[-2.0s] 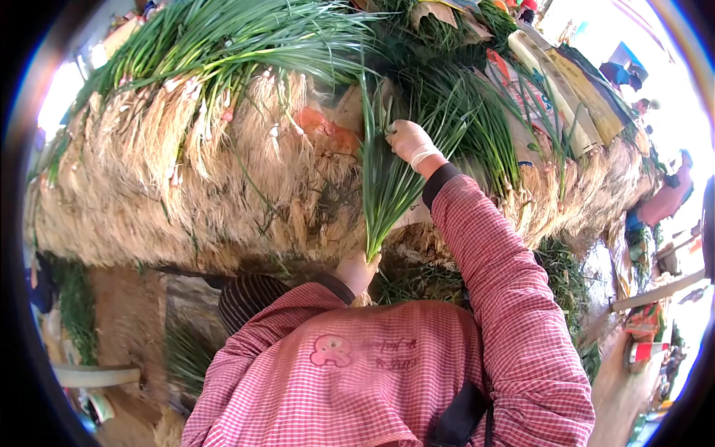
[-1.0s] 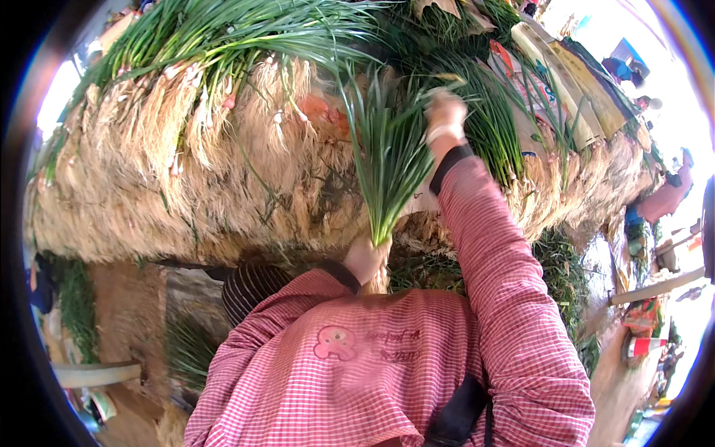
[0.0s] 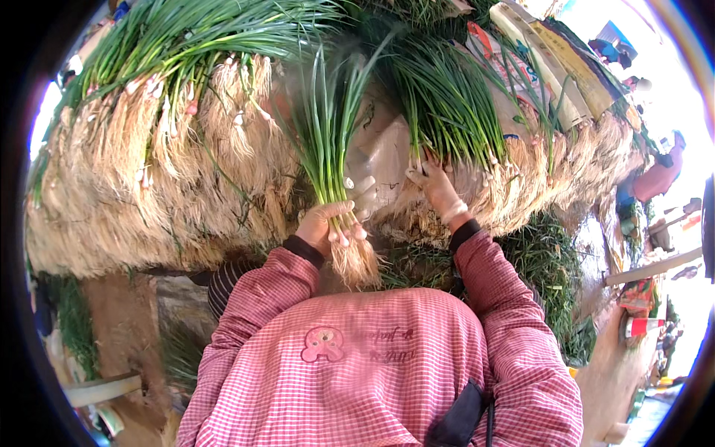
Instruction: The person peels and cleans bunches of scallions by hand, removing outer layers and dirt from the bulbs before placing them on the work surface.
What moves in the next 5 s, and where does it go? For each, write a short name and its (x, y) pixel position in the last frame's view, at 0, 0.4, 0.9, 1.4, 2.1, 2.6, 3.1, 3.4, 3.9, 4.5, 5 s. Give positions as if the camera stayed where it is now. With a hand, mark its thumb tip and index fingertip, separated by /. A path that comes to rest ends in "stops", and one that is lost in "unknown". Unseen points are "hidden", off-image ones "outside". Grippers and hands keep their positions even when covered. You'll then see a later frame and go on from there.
bunch of scallions: (328, 162) (348, 176) (345, 178) (338, 176) (318, 167) (315, 167) (338, 161) (330, 159) (310, 169) (322, 179) (336, 180)
left hand: (352, 200)/(362, 189) (368, 220)/(368, 233) (357, 211)/(367, 217) (341, 205)/(339, 219) (321, 223)/(335, 190) (337, 203)/(340, 185) (359, 222)/(365, 225) (350, 212)/(356, 221) (303, 206)/(336, 171) (343, 217)/(347, 198) (356, 226)/(365, 230)
right hand: (406, 174)/(407, 173) (369, 239)/(377, 227) (386, 192)/(380, 191) (365, 204)/(361, 205) (413, 205)/(412, 197) (394, 169)/(396, 155) (365, 208)/(365, 196) (409, 184)/(412, 181) (412, 167)/(412, 157) (400, 148)/(395, 150) (364, 199)/(355, 204)

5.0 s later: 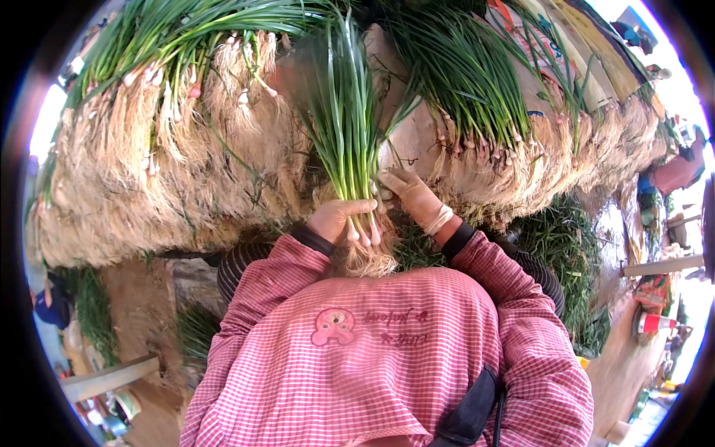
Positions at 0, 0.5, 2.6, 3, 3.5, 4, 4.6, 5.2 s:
bunch of scallions: (351, 156) (355, 156) (358, 162) (320, 149) (327, 148) (335, 151) (275, 148) (250, 138)
left hand: (373, 204)/(382, 208) (379, 197)/(388, 203) (373, 215)/(381, 217) (340, 198)/(351, 184) (343, 188)/(352, 169) (353, 186)/(365, 188) (272, 196)/(283, 173) (236, 195)/(242, 165)
right hand: (381, 176)/(372, 181) (404, 165)/(394, 163) (469, 23)/(463, 25) (439, 192)/(438, 184) (431, 143)/(428, 135) (394, 218)/(394, 210) (423, 192)/(424, 183) (353, 226)/(342, 217)

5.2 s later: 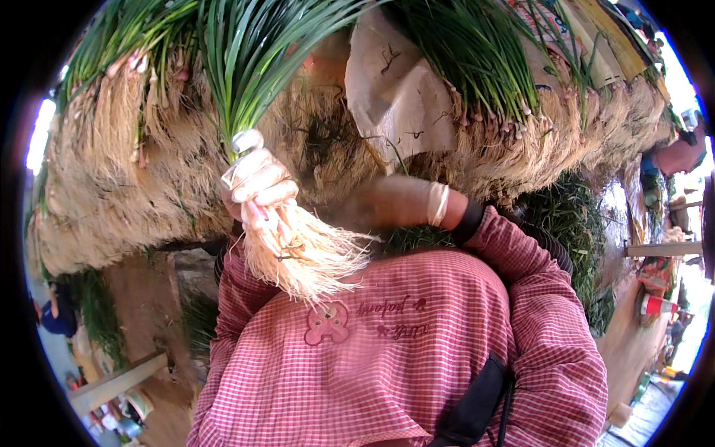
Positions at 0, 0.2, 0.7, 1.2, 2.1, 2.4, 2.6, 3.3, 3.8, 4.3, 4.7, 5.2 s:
bunch of scallions: (241, 117) (261, 115) (281, 119) (294, 124) (310, 137) (317, 138) (327, 139) (339, 135) (325, 131) (336, 122) (348, 121) (355, 134)
left hand: (229, 182)/(234, 148) (252, 185)/(260, 142) (274, 171)/(287, 137) (281, 168)/(306, 137) (291, 159)/(341, 130) (308, 160)/(337, 143) (335, 175)/(357, 178) (360, 159)/(374, 159) (336, 159)/(356, 146) (349, 153)/(377, 130) (368, 151)/(381, 161) (380, 172)/(381, 178)
right hand: (357, 206)/(345, 197) (322, 190)/(305, 159) (316, 107)/(313, 116) (329, 154)/(320, 148) (415, 168)/(408, 162) (371, 186)/(368, 169) (367, 177)/(366, 171) (446, 199)/(444, 193) (453, 133)/(448, 122) (431, 106)/(436, 98) (403, 165)/(401, 161) (397, 146)/(400, 137)

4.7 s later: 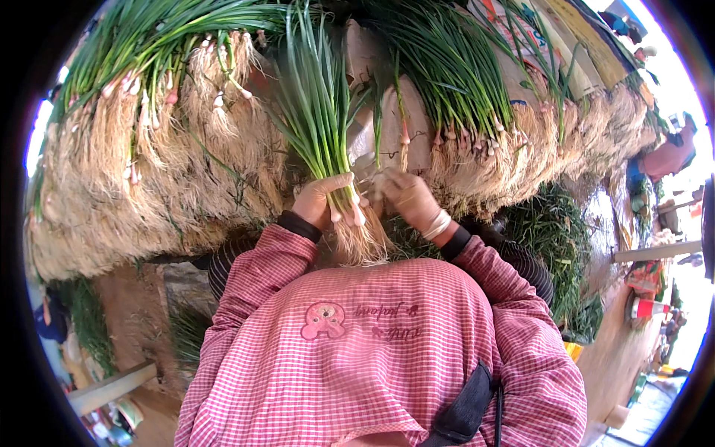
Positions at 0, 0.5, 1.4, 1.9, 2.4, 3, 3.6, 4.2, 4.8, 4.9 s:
bunch of scallions: (326, 143) (334, 155) (323, 160) (318, 162) (313, 159) (321, 152) (315, 157) (317, 159) (289, 154) (289, 155)
single thin scallion: (403, 121) (403, 121) (403, 121) (403, 121) (346, 193) (358, 174) (351, 173) hidden hidden hidden
single leafy scallion: hidden hidden hidden hidden hidden hidden (414, 105) (363, 137) hidden hidden
left hand: (345, 172)/(357, 181) (357, 192)/(358, 197) (337, 189)/(357, 177) (328, 199)/(348, 175) (335, 189)/(351, 181) (337, 187)/(351, 192) (329, 185)/(349, 174) (325, 198)/(339, 181) (268, 179)/(307, 165) (274, 179)/(314, 163)
right hand: (379, 185)/(377, 180) (375, 167)/(378, 158) (368, 195)/(360, 183) (414, 163)/(412, 148) (372, 204)/(372, 194) (403, 167)/(398, 156) (413, 135)/(424, 131) (381, 123)/(383, 117) (495, 148)/(489, 145) (457, 183)/(453, 175)

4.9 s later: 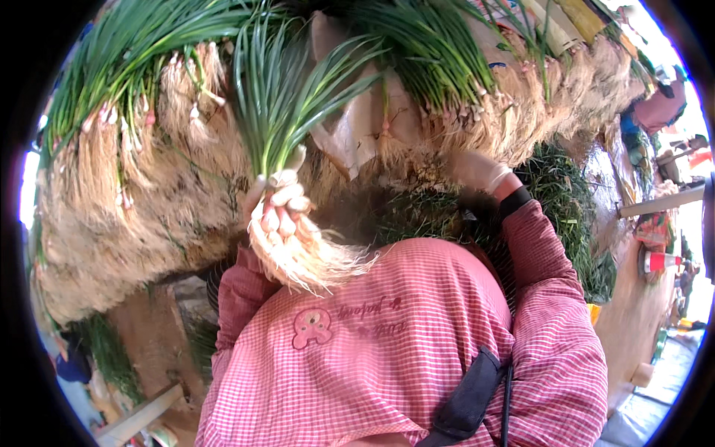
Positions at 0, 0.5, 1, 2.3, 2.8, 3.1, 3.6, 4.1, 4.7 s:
bunch of scallions: (269, 152) (291, 153) (296, 152) (315, 146) (322, 148) (306, 153) (301, 157) (273, 158) (279, 176)
single thin scallion: (385, 112) (385, 112) (385, 112) (346, 139) (356, 148) (337, 159) hidden hidden hidden
left hand: (257, 178)/(295, 155) (306, 180)/(317, 149) (315, 183)/(334, 163) (342, 177)/(354, 194) (349, 179)/(361, 191) (322, 193)/(335, 170) (309, 206)/(327, 184) (259, 231)/(278, 207) (217, 228)/(271, 212)
right hand: (448, 154)/(442, 146) (351, 204)/(338, 192) (369, 134)/(358, 138) (363, 146)/(359, 139) (401, 142)/(391, 149) (511, 88)/(508, 93) (442, 132)/(433, 123) (418, 81)/(413, 74) (418, 88)/(417, 68)

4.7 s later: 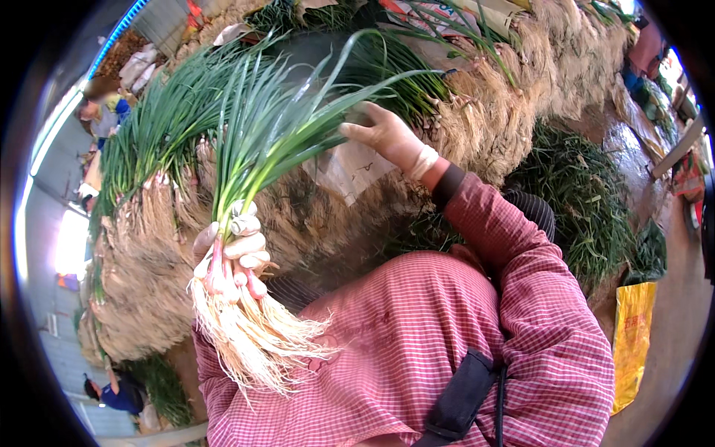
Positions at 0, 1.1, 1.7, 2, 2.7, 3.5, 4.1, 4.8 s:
bunch of scallions: (238, 196) (117, 276) (125, 315) (114, 378) (120, 374) (126, 367) (138, 419) (307, 387)
left hand: (211, 223)/(236, 214) (129, 319)/(154, 296) (97, 361)/(93, 338) (111, 419)/(103, 405) (125, 423)/(124, 413) (137, 421)/(139, 408) (150, 443)/(151, 429) (304, 381)/(313, 377)
right hand: (344, 126)/(348, 112) (389, 218)/(384, 208) (211, 298)/(189, 298) (233, 269)/(229, 267) (201, 224)/(205, 228) (183, 249)/(186, 243) (298, 196)/(292, 195) (363, 218)/(361, 205)

